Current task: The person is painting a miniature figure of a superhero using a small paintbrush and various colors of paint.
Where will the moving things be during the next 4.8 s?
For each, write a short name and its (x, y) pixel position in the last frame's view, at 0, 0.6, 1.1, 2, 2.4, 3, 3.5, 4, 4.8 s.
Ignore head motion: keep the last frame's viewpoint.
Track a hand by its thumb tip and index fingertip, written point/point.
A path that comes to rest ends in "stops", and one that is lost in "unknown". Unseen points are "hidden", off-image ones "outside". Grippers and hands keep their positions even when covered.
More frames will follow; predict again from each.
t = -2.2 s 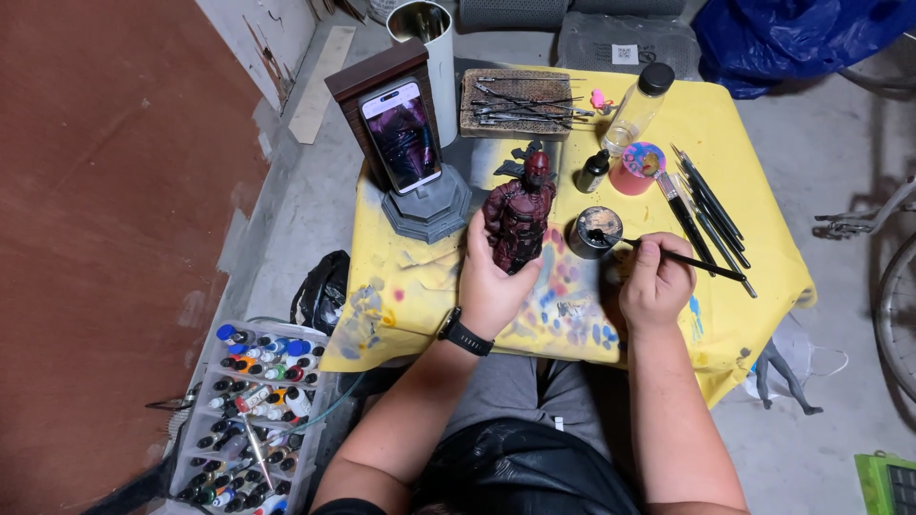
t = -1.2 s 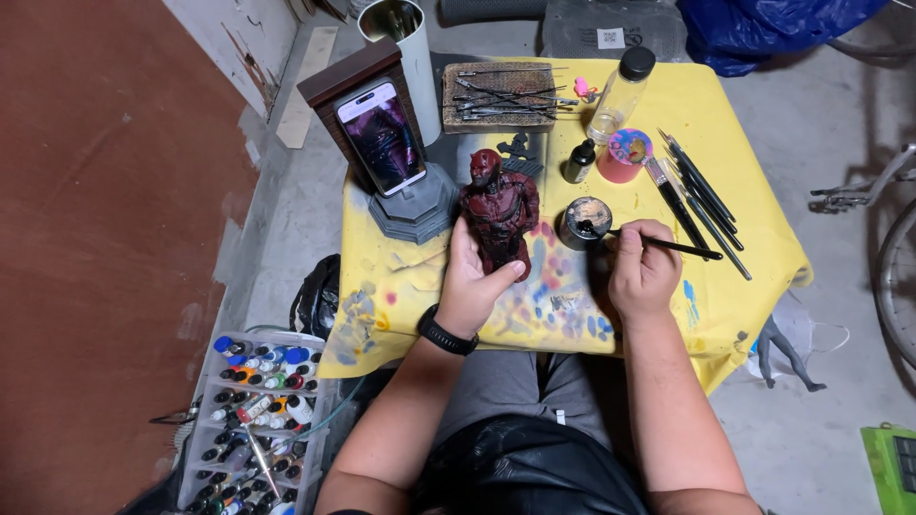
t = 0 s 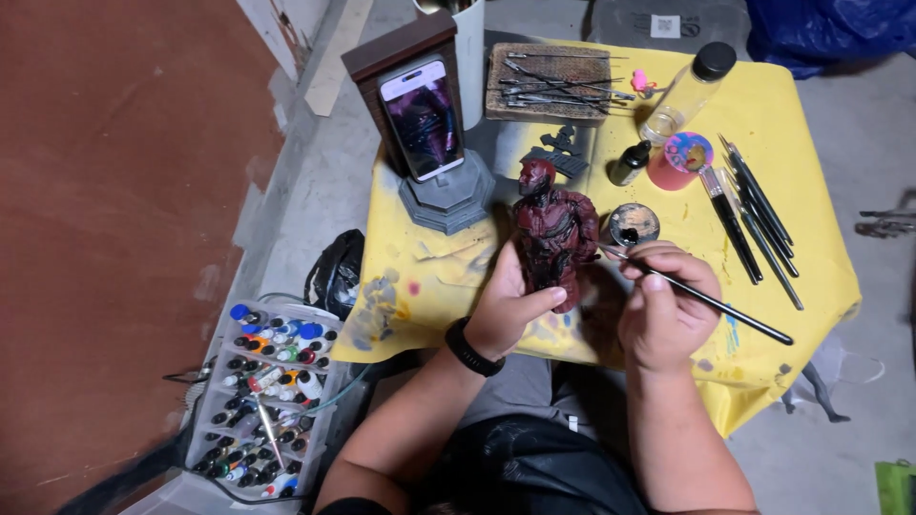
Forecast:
thin black paintbrush: (697, 295) (670, 300) (664, 303) (663, 302) (671, 305) (666, 302) (662, 305) (660, 306) (647, 313)
right hand: (648, 271)/(654, 264) (621, 263)/(627, 263) (618, 265)/(622, 263) (615, 261)/(621, 262) (621, 266)/(624, 266) (617, 262)/(623, 264) (609, 269)/(614, 269) (610, 270)/(614, 270) (597, 273)/(602, 274)

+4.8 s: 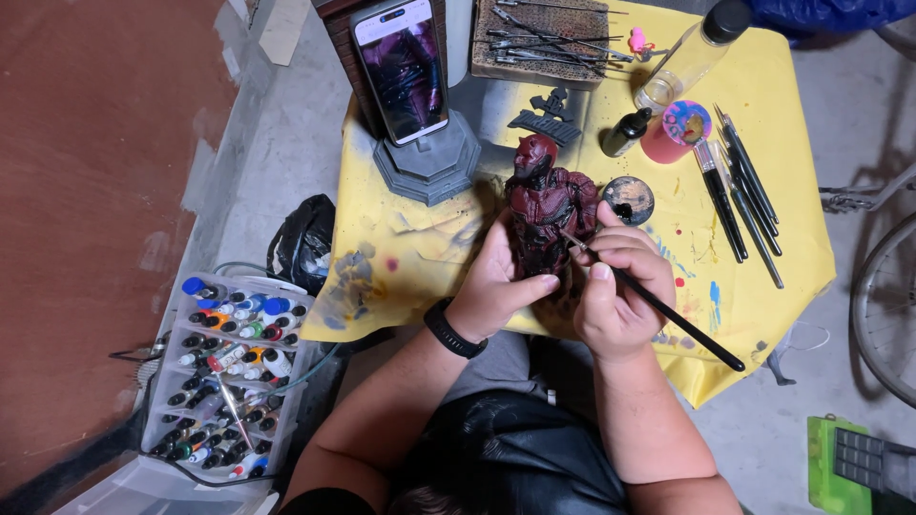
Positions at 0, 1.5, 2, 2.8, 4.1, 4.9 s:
thin black paintbrush: (653, 302) (738, 248) (735, 254) (675, 241) (679, 240) (669, 247)
left hand: (563, 278)/(530, 195) (554, 259)/(519, 195) (577, 257)/(514, 195) (571, 262)/(530, 192) stops
right hand: (601, 257)/(605, 258) (689, 225)/(683, 226) (671, 227)/(675, 224) (614, 210)/(613, 212) (621, 207)/(619, 210) (608, 209)/(607, 212)

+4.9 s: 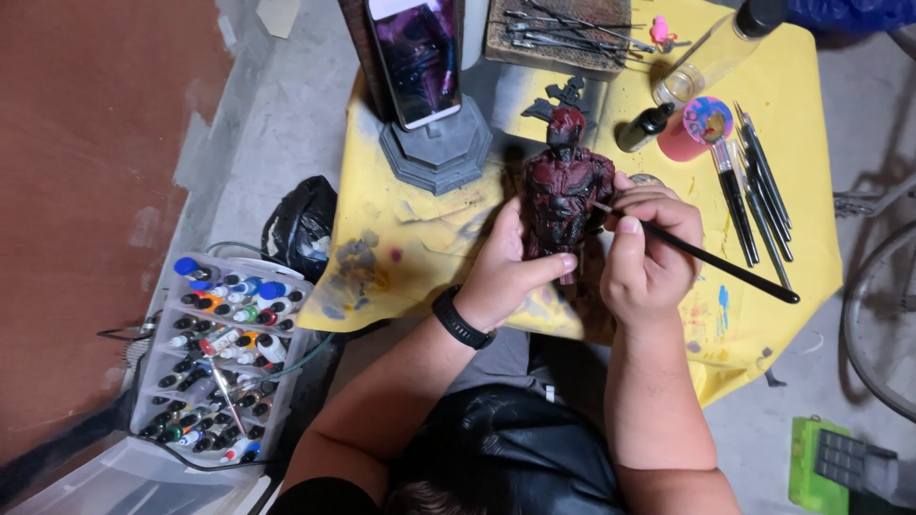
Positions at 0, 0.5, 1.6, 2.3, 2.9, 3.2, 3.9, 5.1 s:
dark red superhero figure: (564, 193) (564, 197) (572, 201) (576, 202) (567, 197) (565, 206) (561, 205) (528, 193)
thin black paintbrush: (694, 252) (716, 248) (701, 254) (699, 255) (727, 256) (722, 248) (717, 253) (736, 266)
left hand: (587, 265)/(546, 187) (575, 261)/(554, 195) (583, 253)/(579, 204) (587, 258)/(584, 209) (579, 263)/(543, 184) (592, 271)/(521, 192) (576, 276)/(521, 194) (546, 258)/(490, 184)
right hand: (632, 209)/(630, 211) (653, 209)/(652, 209) (641, 212)/(637, 215) (643, 208)/(638, 210) (670, 218)/(664, 218) (676, 223)/(677, 218) (672, 232)/(671, 224) (699, 235)/(700, 235)

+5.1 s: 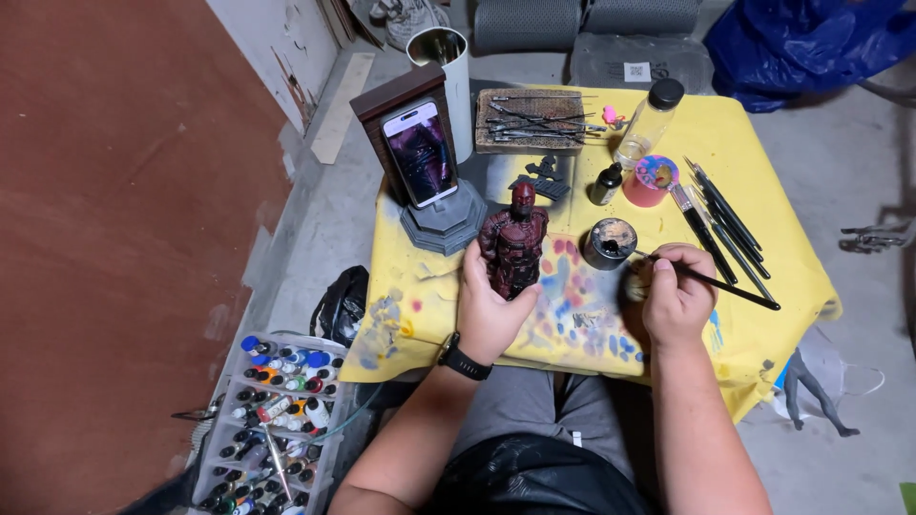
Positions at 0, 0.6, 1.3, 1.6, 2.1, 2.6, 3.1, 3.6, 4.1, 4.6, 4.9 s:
dark red superhero figure: (515, 240) (511, 241) (507, 240) (507, 239) (508, 240) (531, 224) (554, 230) (575, 233) (569, 236) (563, 239) (571, 234)
thin black paintbrush: (706, 280) (713, 274) (716, 271) (716, 270) (712, 275) (640, 313) (623, 319) (642, 321) stops
left hand: (538, 291)/(484, 237) (541, 290)/(484, 238) (533, 288)/(480, 235) (535, 288)/(482, 234) (535, 287)/(482, 233) (564, 277)/(504, 223) (587, 291)/(533, 230) (540, 275)/(533, 230) (562, 287)/(535, 232) (566, 291)/(564, 241) (523, 250)/(568, 234)
right hand: (667, 259)/(669, 259) (671, 255)/(672, 254) (674, 254)/(673, 251) (674, 254)/(674, 252) (673, 256)/(671, 252) (601, 291)/(620, 275) (574, 304)/(610, 286) (600, 301)/(634, 283) stops

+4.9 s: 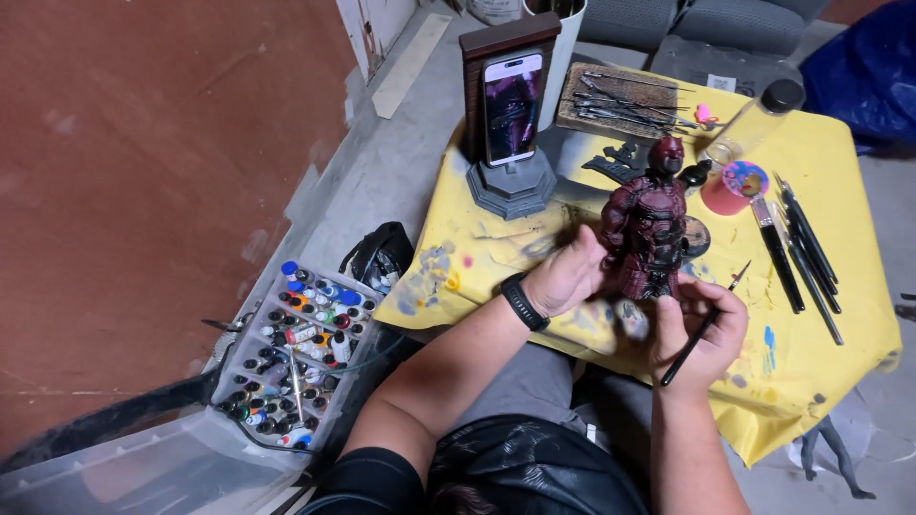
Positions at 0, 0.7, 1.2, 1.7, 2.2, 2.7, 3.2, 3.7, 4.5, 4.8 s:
dark red superhero figure: (648, 220) (632, 216) (645, 166) (628, 159) stops
thin black paintbrush: (706, 325) (687, 314) (786, 292) (765, 294) (760, 296) stops
left hand: (595, 226)/(645, 220) (587, 199)/(639, 194) (595, 144)/(649, 145) (579, 140)/(635, 146) (578, 140)/(632, 144) (575, 140)/(626, 144) (574, 140)/(626, 145) (575, 139)/(627, 143) (576, 139)/(627, 145) (576, 140)/(616, 139)
right hand: (664, 295)/(704, 287) (643, 288)/(682, 281) (762, 270)/(786, 264) (737, 273)/(759, 265) (736, 274)/(754, 266) (738, 273)/(754, 265) (739, 274)/(753, 264) stops

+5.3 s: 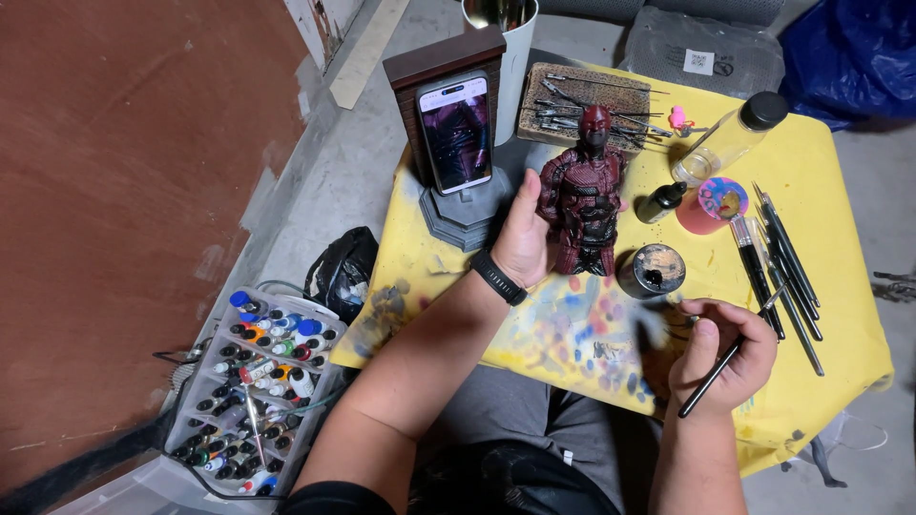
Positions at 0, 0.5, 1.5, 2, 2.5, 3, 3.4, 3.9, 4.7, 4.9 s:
dark red superhero figure: (584, 193) (591, 199) (592, 237) (569, 222) (566, 219) (567, 205) (555, 211) (551, 217) (569, 222) (569, 218)
left hand: (531, 172)/(596, 173) (541, 178)/(591, 176) (529, 197)/(632, 207) (515, 177)/(625, 210) (512, 164)/(623, 201) (512, 163)/(617, 187) (509, 166)/(611, 202) (511, 163)/(611, 206) (519, 162)/(616, 216) (515, 161)/(617, 212)

